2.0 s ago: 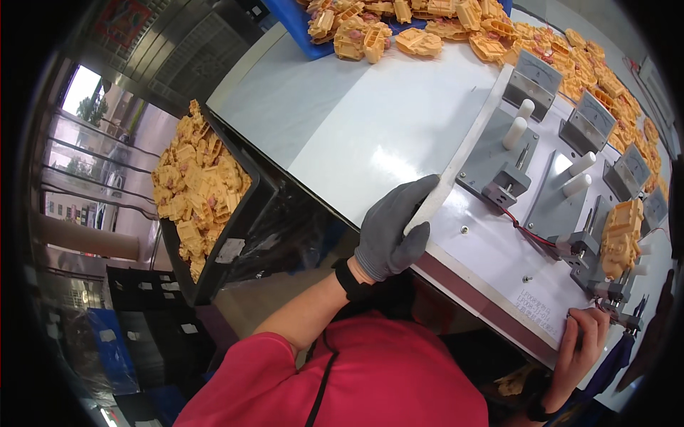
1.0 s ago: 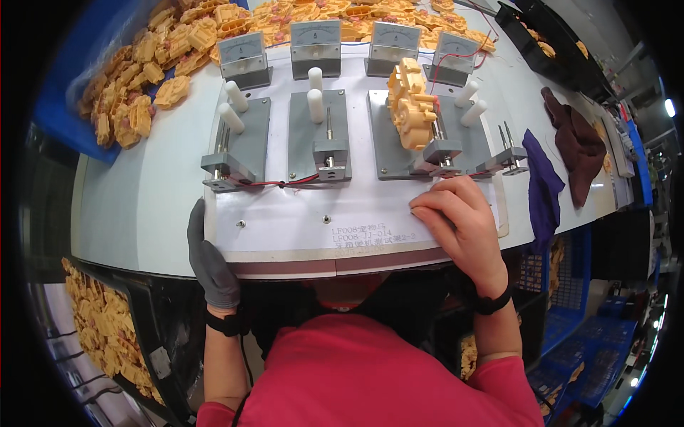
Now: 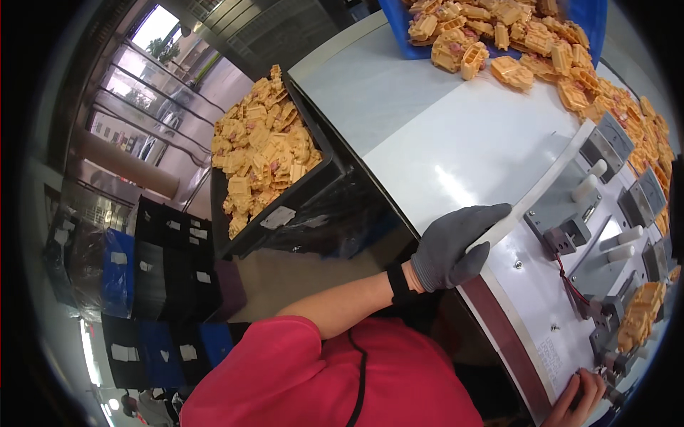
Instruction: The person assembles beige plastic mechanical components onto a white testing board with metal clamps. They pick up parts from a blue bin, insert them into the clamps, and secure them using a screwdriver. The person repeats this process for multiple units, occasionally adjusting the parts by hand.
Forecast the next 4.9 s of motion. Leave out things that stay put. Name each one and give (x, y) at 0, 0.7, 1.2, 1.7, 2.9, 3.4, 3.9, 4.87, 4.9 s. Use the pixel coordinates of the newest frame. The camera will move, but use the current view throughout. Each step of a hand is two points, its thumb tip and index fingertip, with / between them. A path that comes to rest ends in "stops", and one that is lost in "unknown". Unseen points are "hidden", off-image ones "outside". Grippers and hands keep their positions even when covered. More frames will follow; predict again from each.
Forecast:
left hand: (484, 244)/(500, 206) (489, 246)/(505, 205) (478, 248)/(505, 204) (477, 249)/(507, 203) (484, 245)/(505, 206) (460, 221)/(471, 184) (454, 216)/(468, 183) (454, 204)/(465, 170) (453, 202)/(464, 168)

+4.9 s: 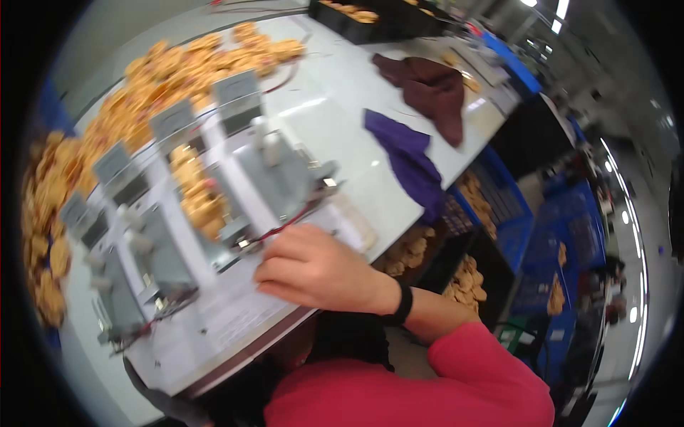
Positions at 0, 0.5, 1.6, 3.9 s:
left hand: (144, 384)/(124, 355) (146, 362)/(121, 334) (144, 374)/(122, 343) (160, 375)/(133, 349)
right hand: (267, 287)/(267, 277) (259, 289)/(263, 281) (264, 287)/(275, 283) (301, 257)/(294, 252)

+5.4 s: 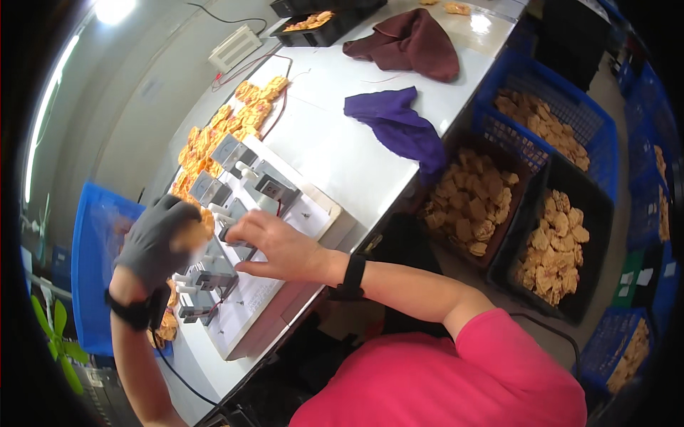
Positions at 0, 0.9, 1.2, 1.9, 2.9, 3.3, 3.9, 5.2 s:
beige plastic gearbox: (163, 308) (163, 308) (172, 286) (166, 334) (176, 335) (176, 332) (173, 338) (176, 302)
grey metal clamp slider: (192, 314) (192, 314) (192, 314) (192, 314) (205, 327) stops
grey metal clamp slider: (232, 235) (228, 258) stops
left hand: (190, 247)/(195, 222) (180, 329)/(172, 321) (183, 289)/(165, 279) (158, 342)/(160, 324) (177, 346)/(180, 330) (179, 342)/(182, 327) (177, 345)/(180, 330) (182, 306)/(176, 296)
right hand: (241, 262)/(231, 235) (571, 221)/(575, 226) (525, 181)/(530, 173) (242, 333)/(220, 310) (216, 333)/(205, 318) (217, 338)/(206, 323) stops

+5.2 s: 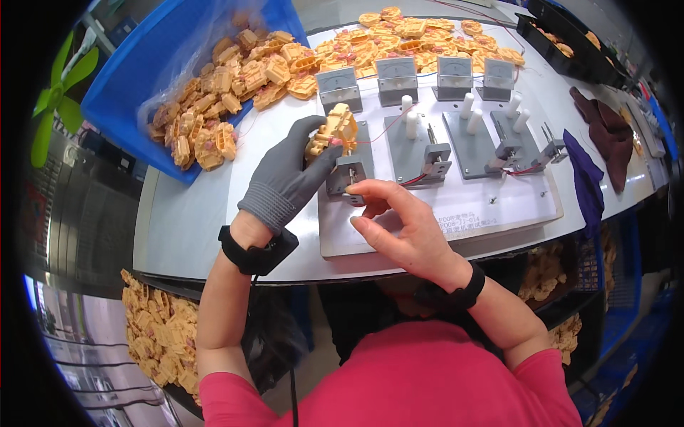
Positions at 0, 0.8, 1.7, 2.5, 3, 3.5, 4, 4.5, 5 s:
beige plastic gearbox: (333, 133) (312, 116) (340, 134) stops
beige plastic gearbox: (226, 140) (226, 140) (223, 134) (251, 160) (263, 205) (242, 220) (255, 211) (266, 183) (324, 115)
grey metal clamp slider: (355, 197) (351, 197) (352, 183) stops
grey metal clamp slider: (436, 169) (436, 169) (436, 169) (436, 169) (436, 169) (443, 168) (447, 184) stops
left hand: (338, 144)/(320, 124) (307, 123)/(304, 94) (234, 136)/(211, 124) (237, 171)/(232, 153) (226, 196)/(246, 178) (221, 215)/(267, 189) (240, 196)/(299, 172) (252, 165)/(311, 150) (327, 100)/(333, 83)
right hand: (358, 225)/(354, 190) (355, 228)/(350, 194) (363, 229)/(363, 219) (371, 230)/(370, 221) (455, 185)/(462, 157) (449, 183)/(452, 152) (450, 196)/(452, 174) (439, 203)/(444, 178) (432, 208)/(435, 179)

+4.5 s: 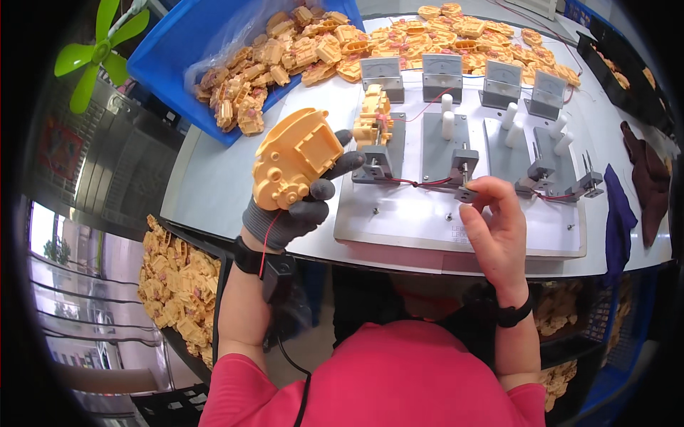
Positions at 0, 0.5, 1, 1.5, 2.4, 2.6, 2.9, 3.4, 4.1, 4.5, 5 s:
beige plastic gearbox: (295, 158) (359, 102) (423, 99) (443, 127) (449, 128) stops
beige plastic gearbox: (318, 73) (318, 73) (318, 73) (318, 73) (318, 73) (321, 74) (329, 91) (319, 108) (474, 80) (494, 83) (501, 89)
grey metal clamp slider: (466, 194) (464, 193) (461, 194) (460, 187) (465, 174) stops
left hand: (283, 139)/(344, 134) (363, 88)/(374, 71) (440, 81)/(423, 61) (473, 121)/(455, 92) (326, 90)/(313, 73) (330, 95)/(321, 80) (336, 108)/(316, 86) (322, 119)/(311, 105) (449, 127)/(437, 77) (465, 123)/(455, 70) (467, 125)/(468, 66)
right hand: (460, 211)/(470, 186) (449, 215)/(459, 186) (448, 218)/(457, 187) (450, 215)/(461, 182) (460, 224)/(469, 221) (461, 227)/(469, 223) (454, 225)/(460, 222) (454, 218)/(460, 215) (526, 202)/(538, 179) stops

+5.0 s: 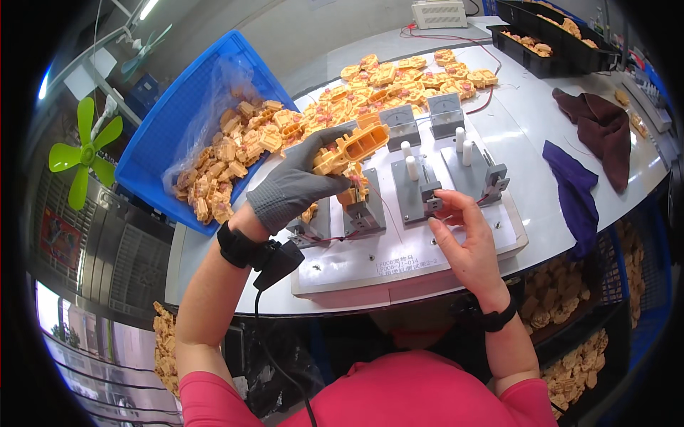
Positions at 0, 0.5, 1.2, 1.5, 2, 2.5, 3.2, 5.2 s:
beige plastic gearbox: (351, 151) (351, 152) (357, 163) (358, 163) (366, 147) (370, 132) (399, 143) (421, 162)
grey metal clamp slider: (434, 206) (433, 206) (433, 205) (433, 205) (435, 218) (436, 219) (434, 218) (456, 201)
left hand: (351, 184)/(348, 133) (347, 181)/(350, 133) (336, 183)/(343, 144) (341, 183)/(347, 144) (338, 149)/(351, 148) (358, 121)/(359, 137) (380, 153)/(404, 138) (276, 280)/(271, 271)

